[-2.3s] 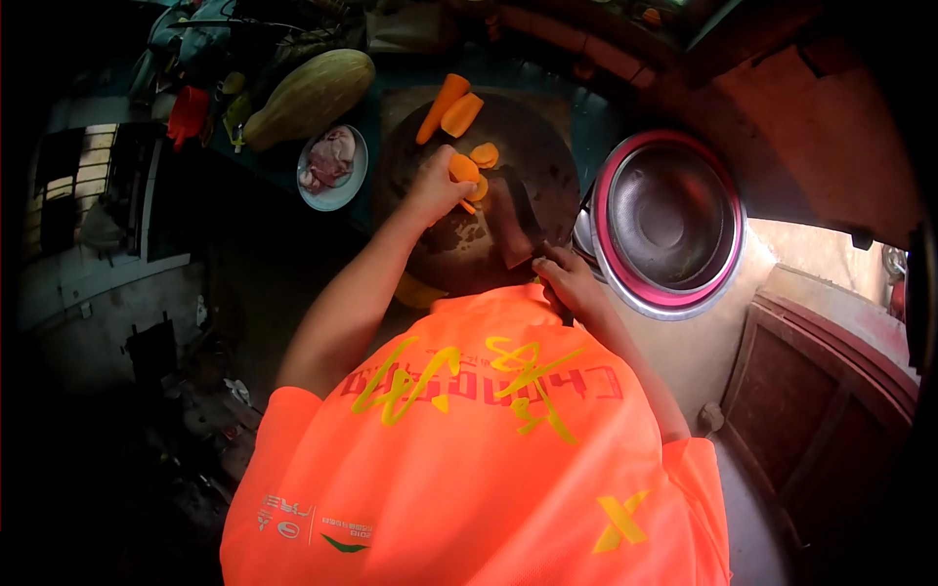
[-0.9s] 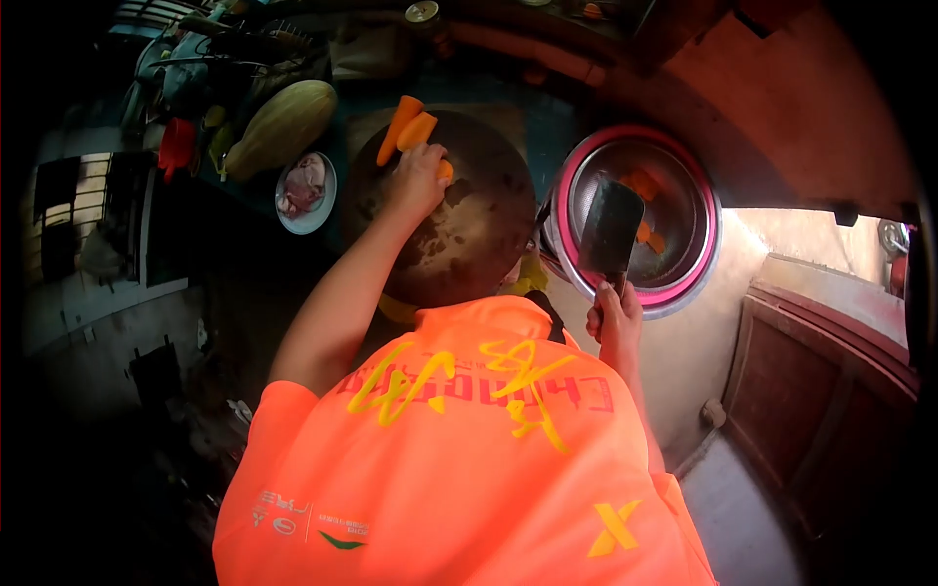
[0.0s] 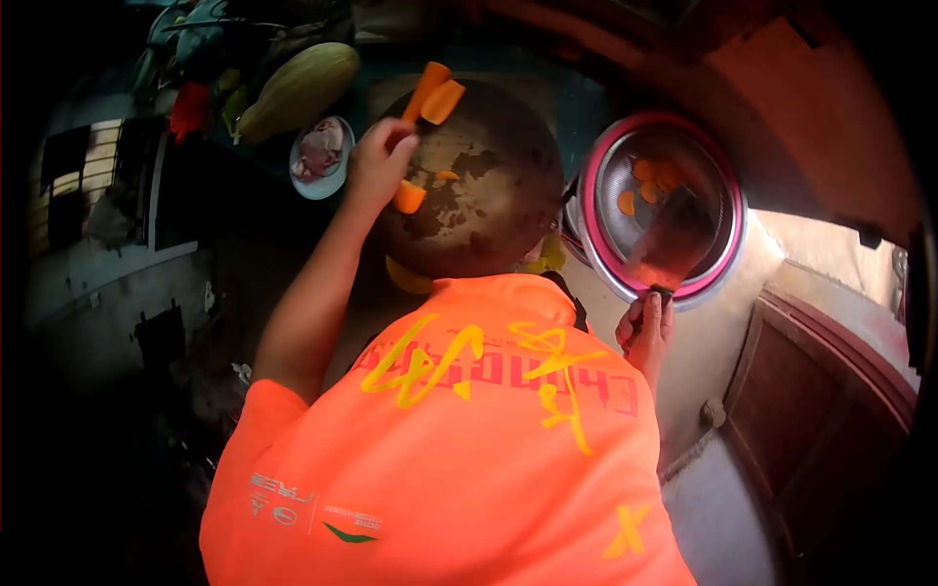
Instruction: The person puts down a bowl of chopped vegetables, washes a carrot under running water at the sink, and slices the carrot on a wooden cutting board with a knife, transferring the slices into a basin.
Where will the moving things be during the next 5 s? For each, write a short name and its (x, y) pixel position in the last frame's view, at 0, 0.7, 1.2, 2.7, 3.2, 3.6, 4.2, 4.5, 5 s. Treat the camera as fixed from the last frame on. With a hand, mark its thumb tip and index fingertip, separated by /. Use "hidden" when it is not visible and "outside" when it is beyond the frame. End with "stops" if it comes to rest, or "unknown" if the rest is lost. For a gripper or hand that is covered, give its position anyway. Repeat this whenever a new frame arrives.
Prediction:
cleaver: (671, 243) (442, 185) (423, 194) (426, 192) stops
carrot piece: (409, 196) (423, 190) (419, 191) (421, 187) (420, 184) (422, 185) (419, 187) (421, 191) (423, 183)
left hand: (415, 141)/(411, 131) (422, 206)/(418, 193) (421, 205)/(424, 194) (419, 202)/(424, 192) stops
right hand: (658, 292)/(649, 303) (478, 227)/(481, 210) (466, 233)/(470, 223) (463, 222)/(461, 210) stops

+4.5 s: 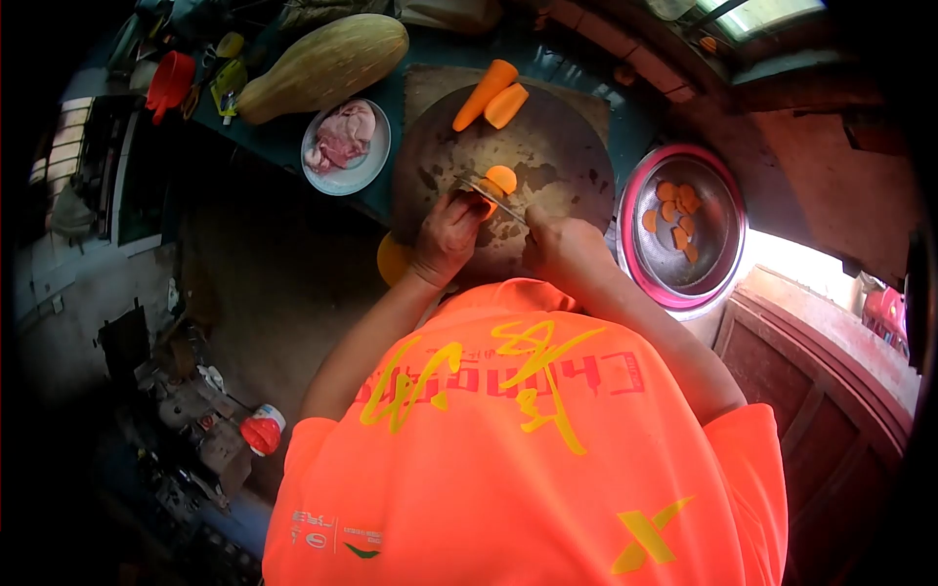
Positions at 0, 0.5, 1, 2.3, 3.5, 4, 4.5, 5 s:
cleaver: (494, 201) (488, 196) (497, 200) (495, 201) (491, 203) (498, 196) (504, 220) (494, 208)

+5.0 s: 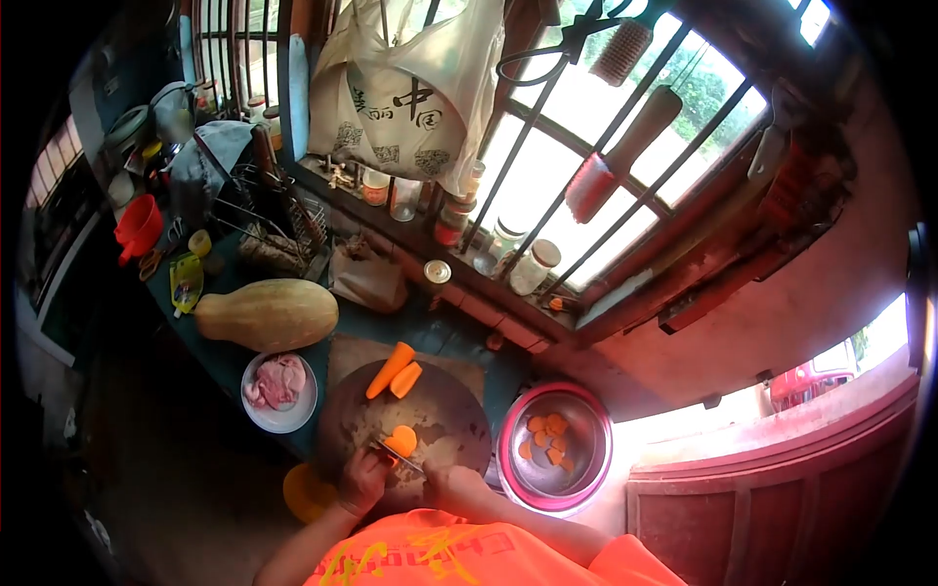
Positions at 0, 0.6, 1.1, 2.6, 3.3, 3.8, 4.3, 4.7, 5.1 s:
right hand: (427, 482)/(433, 475) (428, 485)/(430, 475) (409, 478)/(411, 469) (427, 481)/(434, 473) (429, 481)/(435, 473) (435, 484)/(443, 476) (436, 488)/(445, 480) (434, 487)/(436, 475) (431, 476)/(430, 465)

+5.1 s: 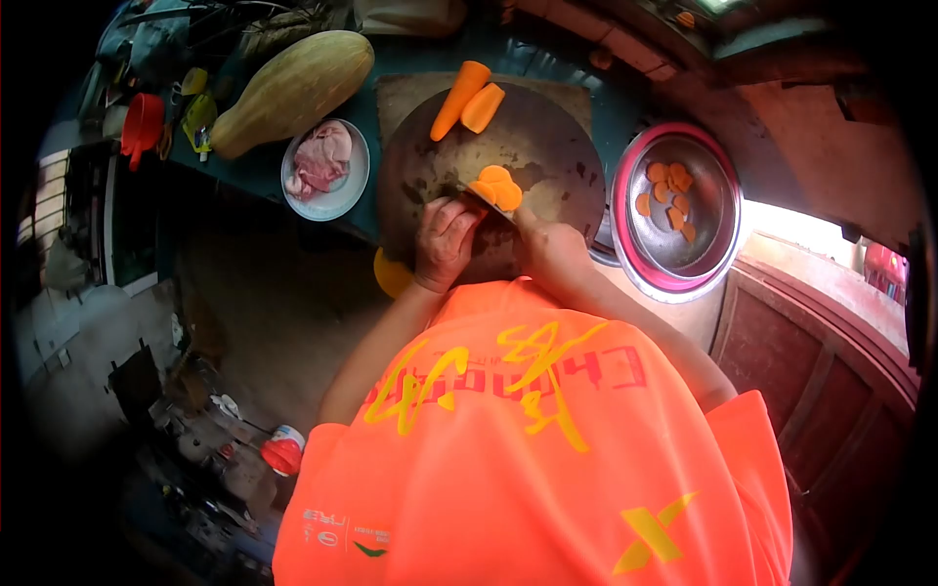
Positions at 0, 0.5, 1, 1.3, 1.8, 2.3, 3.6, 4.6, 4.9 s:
right hand: (525, 239)/(524, 224) (525, 249)/(533, 235) (528, 234)/(530, 223) (526, 255)/(536, 242) (523, 243)/(521, 231) stops

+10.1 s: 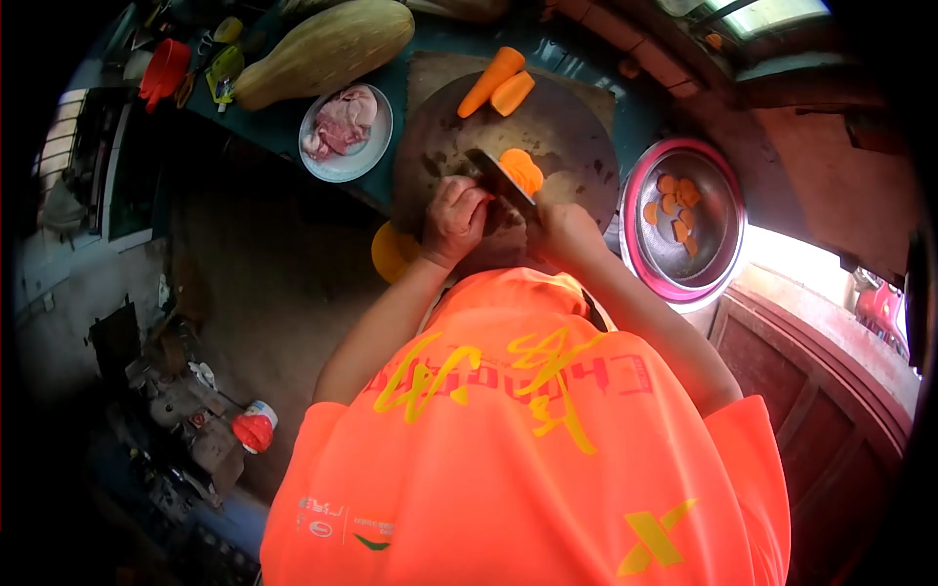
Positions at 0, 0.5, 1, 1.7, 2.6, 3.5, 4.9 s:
cleaver: (503, 180) (508, 192) (486, 185) (517, 193) (509, 196) (508, 194) (580, 209)
carrot piece: (490, 192) (491, 195) (490, 188) (490, 186) (488, 193) (489, 193) (520, 175)
left hand: (482, 198)/(486, 195) (482, 199)/(486, 195) (482, 200)/(485, 196) (482, 194)/(477, 188) (483, 192)/(478, 186) (482, 191)/(477, 185) (506, 194)/(517, 148)
right hand: (534, 223)/(541, 216) (536, 232)/(549, 224) (518, 225)/(526, 213) (545, 235)/(551, 226) (534, 237)/(549, 226) (532, 232)/(547, 223) (584, 249)/(584, 249)

